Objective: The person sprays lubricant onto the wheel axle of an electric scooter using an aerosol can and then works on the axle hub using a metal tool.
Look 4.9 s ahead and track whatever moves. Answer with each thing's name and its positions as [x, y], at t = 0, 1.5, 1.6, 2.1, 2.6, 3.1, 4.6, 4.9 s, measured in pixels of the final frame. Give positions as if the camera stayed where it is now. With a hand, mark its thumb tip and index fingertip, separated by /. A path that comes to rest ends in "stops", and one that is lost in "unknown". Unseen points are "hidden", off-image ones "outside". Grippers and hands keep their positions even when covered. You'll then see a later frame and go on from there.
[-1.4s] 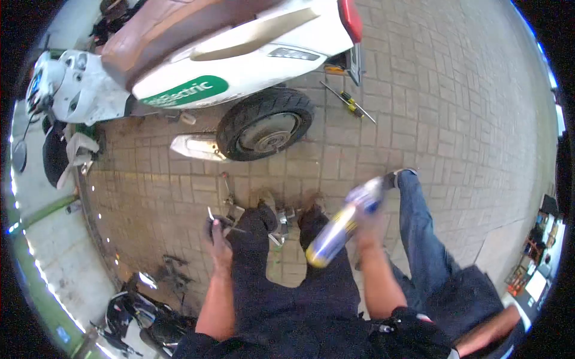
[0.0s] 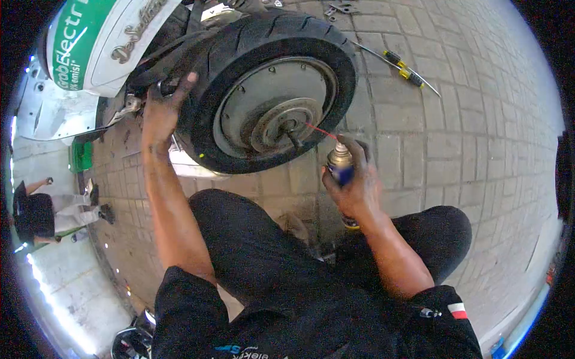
blue and yellow aerosol lubricant can: [343, 181] [325, 176] [324, 176] [451, 160] [324, 185] [343, 185] [309, 190] [313, 193]
left hand: [195, 76]/[173, 69] [195, 79]/[167, 75] [194, 78]/[167, 73] [194, 77]/[179, 65] [193, 77]/[178, 68] [193, 76]/[175, 68] [193, 77]/[179, 67] [198, 102]/[187, 100]
right hand: [331, 171]/[345, 135] [313, 171]/[326, 136] [311, 172]/[325, 136] [381, 154]/[399, 129] [308, 179]/[325, 143] [319, 177]/[343, 136] [301, 190]/[308, 157] [302, 195]/[311, 160]

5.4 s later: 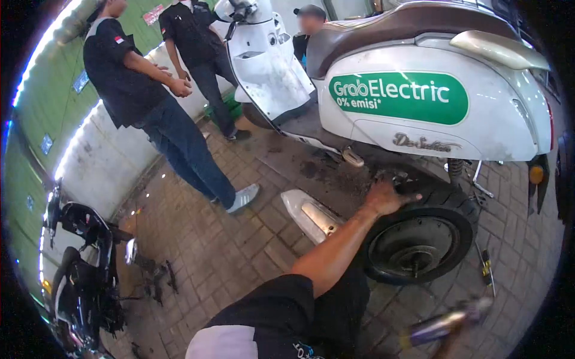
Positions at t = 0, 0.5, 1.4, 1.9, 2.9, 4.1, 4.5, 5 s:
blue and yellow aerosol lubricant can: [440, 326] [423, 306] [407, 301] [422, 311] [468, 304] [474, 302] stops
left hand: [418, 197]/[407, 179] [420, 197]/[410, 176] [423, 196]/[414, 179] [420, 194]/[407, 173] [422, 182]/[405, 167] [385, 275]/[384, 271] [382, 270]/[380, 267] [381, 272]/[381, 268]
right hand: [417, 295]/[437, 281] [422, 291]/[445, 276] [407, 298]/[425, 282] [425, 298]/[444, 288] [486, 287]/[499, 290] [398, 270]/[391, 271] [396, 270]/[393, 271] [398, 268]/[398, 274]

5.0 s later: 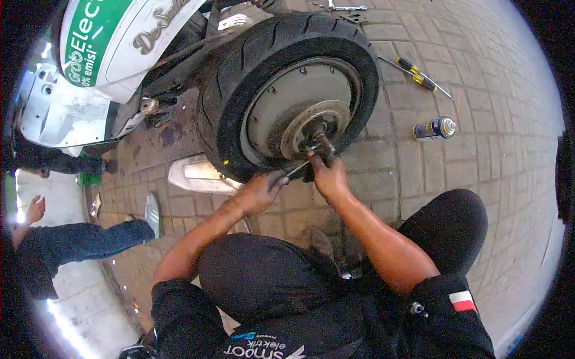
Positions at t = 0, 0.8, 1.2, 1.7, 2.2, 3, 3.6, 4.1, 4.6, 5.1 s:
L-shaped metal hex key: [297, 168] [296, 167] [296, 165] [296, 166] [300, 166] [299, 170] [314, 167] [314, 164] [326, 171] [322, 161]
left hand: [289, 181]/[288, 174] [287, 182]/[284, 176] [284, 174]/[282, 168] [283, 174]/[279, 170] [295, 178]/[289, 173] [290, 185]/[288, 177] [328, 167]/[324, 162] [323, 177]/[322, 164] [323, 182]/[323, 177] [311, 185]/[309, 182]
right hand: [310, 155]/[318, 156] [310, 150]/[312, 147] [308, 153]/[314, 147] [306, 160]/[312, 156] [324, 62]/[328, 11] [310, 67]/[311, 15] [318, 55]/[325, 14] [355, 128]/[360, 121] [328, 167]/[334, 162] [337, 135]/[336, 139]

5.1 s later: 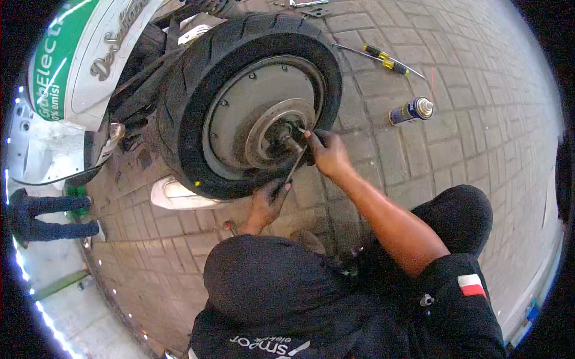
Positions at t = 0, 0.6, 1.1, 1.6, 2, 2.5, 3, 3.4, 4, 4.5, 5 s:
L-shaped metal hex key: [296, 162] [292, 165] [291, 165] [284, 164] [283, 162] [295, 162] [299, 153] [307, 144] [313, 150] [314, 150] [320, 151]
left hand: [289, 188]/[286, 185] [282, 183]/[283, 179] [286, 183]/[285, 188] [273, 177]/[270, 176] [272, 175]/[269, 173] [291, 176]/[291, 175] [303, 162]/[298, 155] [307, 167]/[301, 156] [309, 167]/[303, 154] [312, 168]/[305, 152] [319, 165]/[312, 147]
right hand: [307, 133]/[308, 137] [304, 133]/[309, 140] [301, 133]/[309, 143] [302, 133]/[307, 140] [299, 131]/[301, 141] [299, 134]/[306, 137] [300, 107]/[313, 106] [251, 16]/[240, 6] [249, 12]/[257, 11] [245, 11]/[252, 12] [258, 10]/[261, 5]

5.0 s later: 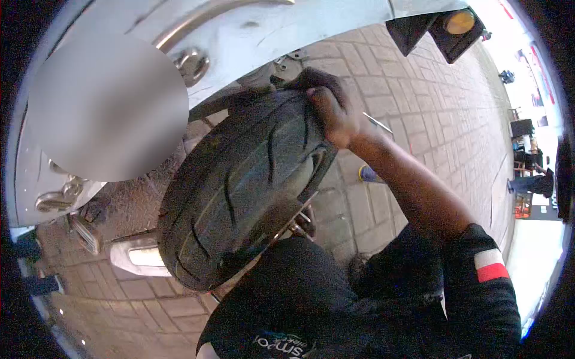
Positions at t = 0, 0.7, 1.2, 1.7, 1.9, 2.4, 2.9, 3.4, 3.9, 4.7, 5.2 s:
L-shaped metal hex key: [305, 220] [292, 213] [303, 223] [305, 249] [305, 260] [291, 243] [302, 234] [271, 266] [275, 252] [282, 246] [267, 243]
left hand: [306, 234]/[297, 216] [306, 241]/[297, 228] [281, 265]/[274, 258] [292, 276]/[286, 262] [287, 292]/[280, 267] [290, 262]/[278, 252] [325, 249]/[303, 235] [248, 296]/[242, 286] [275, 274]/[256, 264] [283, 260]/[259, 244] [254, 259]/[239, 248]
right hand: [307, 98]/[296, 78] [322, 210]/[324, 192] [317, 227]/[307, 213] [324, 226]/[322, 219] [325, 222]/[321, 221] [311, 238]/[306, 228] [303, 242]/[302, 230] [302, 243]/[291, 233] [299, 238]/[291, 227] [312, 121]/[299, 76] [309, 116]/[301, 82]

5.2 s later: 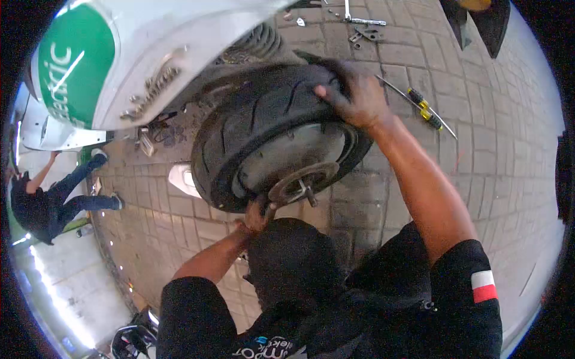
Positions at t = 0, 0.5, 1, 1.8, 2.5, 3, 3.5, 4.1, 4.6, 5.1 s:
L-shaped metal hex key: [292, 197] [293, 201] [294, 219] [321, 215] [314, 222] [314, 215] [319, 232] [301, 203] [323, 179] [329, 179]
left hand: [274, 205]/[269, 194] [283, 212]/[284, 211] [281, 229]/[282, 222] [315, 202]/[323, 194] [314, 235]/[325, 232] [318, 222]/[326, 224] [319, 239]/[328, 234] [326, 207]/[325, 176] [367, 157]/[359, 142] [370, 163]/[357, 153]
right hand: [318, 90]/[324, 61] [308, 194]/[321, 183] [296, 215]/[309, 207] [332, 246]/[332, 243] [333, 243]/[331, 245] [328, 246]/[324, 249] [349, 248]/[347, 249] [302, 213]/[308, 201] [302, 196]/[306, 185] [303, 192]/[306, 184]

